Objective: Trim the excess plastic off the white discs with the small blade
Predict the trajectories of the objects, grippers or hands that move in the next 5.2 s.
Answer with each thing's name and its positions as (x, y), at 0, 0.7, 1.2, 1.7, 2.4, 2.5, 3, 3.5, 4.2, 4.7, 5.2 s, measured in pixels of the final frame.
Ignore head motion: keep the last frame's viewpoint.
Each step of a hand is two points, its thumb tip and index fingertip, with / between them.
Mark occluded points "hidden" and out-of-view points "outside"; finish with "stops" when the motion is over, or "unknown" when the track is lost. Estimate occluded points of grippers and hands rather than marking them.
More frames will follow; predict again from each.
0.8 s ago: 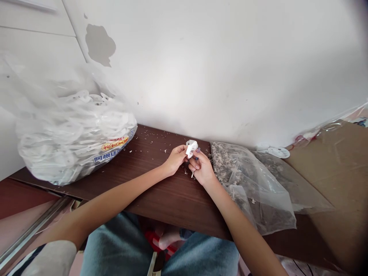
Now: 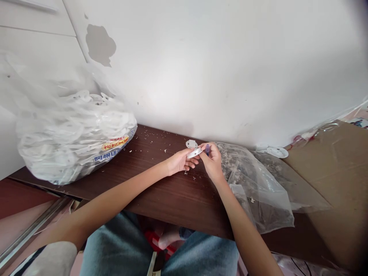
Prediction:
white plastic disc: (194, 153) (189, 148) (189, 148) (189, 147) (189, 148) (188, 148) (188, 148) (189, 149) (188, 148) (185, 151) (188, 152)
small purple-handled blade: (207, 150) (203, 150) (200, 153) (196, 153) (195, 153) (195, 154) (195, 154) (195, 154) (194, 154) (202, 152) (199, 150)
left hand: (195, 147)/(198, 158) (194, 149)/(193, 145) (194, 150)/(192, 146) (194, 152)/(191, 146) (194, 153)/(192, 148) (194, 153)/(192, 148) (194, 154)/(192, 149) (194, 154)/(192, 149) (193, 152)/(191, 147) (192, 150)/(188, 145) (194, 150)/(189, 145)
right hand: (200, 150)/(203, 150) (198, 150)/(196, 149) (195, 153)/(195, 156) (194, 156)/(193, 155) (196, 156)/(196, 157) (196, 156)/(196, 157) (196, 156)/(196, 158) (195, 157)/(196, 159) (195, 156)/(195, 157) (200, 152)/(199, 154) (195, 148)/(196, 155)

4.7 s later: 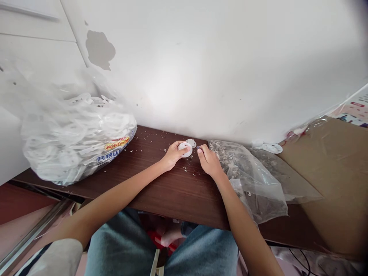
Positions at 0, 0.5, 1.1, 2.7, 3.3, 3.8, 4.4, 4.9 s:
white plastic disc: (185, 150) (187, 150) (186, 143) (189, 152) (192, 155) (191, 154) (193, 156) (194, 157)
left hand: (191, 148)/(187, 144) (193, 148)/(188, 143) (186, 142)/(188, 140) (186, 145)/(193, 152) (191, 146)/(196, 155) (190, 146)/(196, 153) (191, 147)/(196, 155) (193, 147)/(197, 157)

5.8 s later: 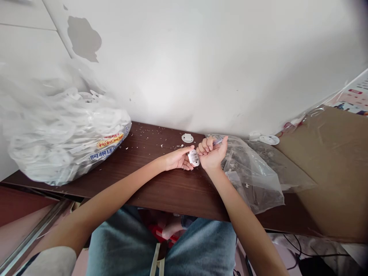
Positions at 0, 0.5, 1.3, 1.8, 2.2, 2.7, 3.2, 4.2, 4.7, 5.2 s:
white plastic disc: (194, 158) (194, 158) (194, 159) (193, 154) (186, 145) (187, 146) (184, 138) stops
small purple-handled blade: (217, 142) (216, 143) (214, 143) (221, 140) (193, 150) (192, 151) (196, 141) (195, 147) stops
left hand: (195, 145)/(197, 160) (196, 145)/(197, 160) (196, 146)/(197, 157) (192, 142)/(196, 155) (183, 134)/(189, 143) (183, 149)/(187, 146) (189, 144)/(188, 142) (188, 143)/(189, 143) (188, 144)/(188, 144) (188, 147)/(188, 146)
right hand: (227, 134)/(212, 150) (227, 135)/(211, 152) (225, 136)/(210, 153) (234, 137)/(214, 148) (189, 151)/(188, 147) (191, 152)/(188, 147) (193, 143)/(194, 143) (190, 147)/(191, 151) (190, 148)/(190, 152) (189, 149)/(188, 151)

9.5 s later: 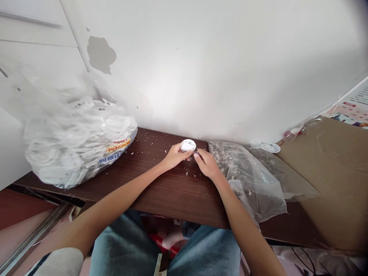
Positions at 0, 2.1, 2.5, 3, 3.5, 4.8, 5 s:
white plastic disc: (190, 143) (190, 143) (191, 143) (189, 143) (188, 139) (181, 150) (182, 150)
small purple-handled blade: (198, 154) (189, 158) (198, 153) (206, 147) (208, 147) (192, 154) (197, 151)
left hand: (195, 152)/(192, 149) (125, 103)/(108, 95) (195, 141)/(191, 135) (193, 146)/(192, 142) (189, 143)/(187, 135) (179, 142)/(188, 145) (179, 141)/(188, 145)
right hand: (195, 154)/(198, 160) (185, 158)/(188, 159) (193, 150)/(194, 156) (203, 143)/(200, 150) (202, 144)/(201, 148) (192, 156)/(191, 156) (194, 152)/(192, 151)

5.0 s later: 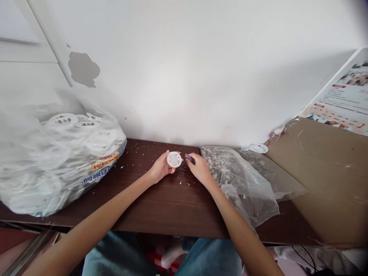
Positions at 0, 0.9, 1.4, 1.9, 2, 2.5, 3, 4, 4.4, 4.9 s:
left hand: (171, 150)/(180, 154) (173, 158)/(175, 152) (172, 157)/(175, 151) (172, 159)/(176, 152) (172, 158)/(176, 152) (172, 158)/(176, 153) (174, 161)/(175, 160) (180, 166)/(181, 164) (182, 167)/(181, 163) (180, 169)/(179, 166)
right hand: (187, 160)/(185, 159) (187, 159)/(186, 158) (185, 161)/(184, 159) (187, 162)/(186, 160) (187, 164)/(184, 162) (183, 164)/(184, 165) stops

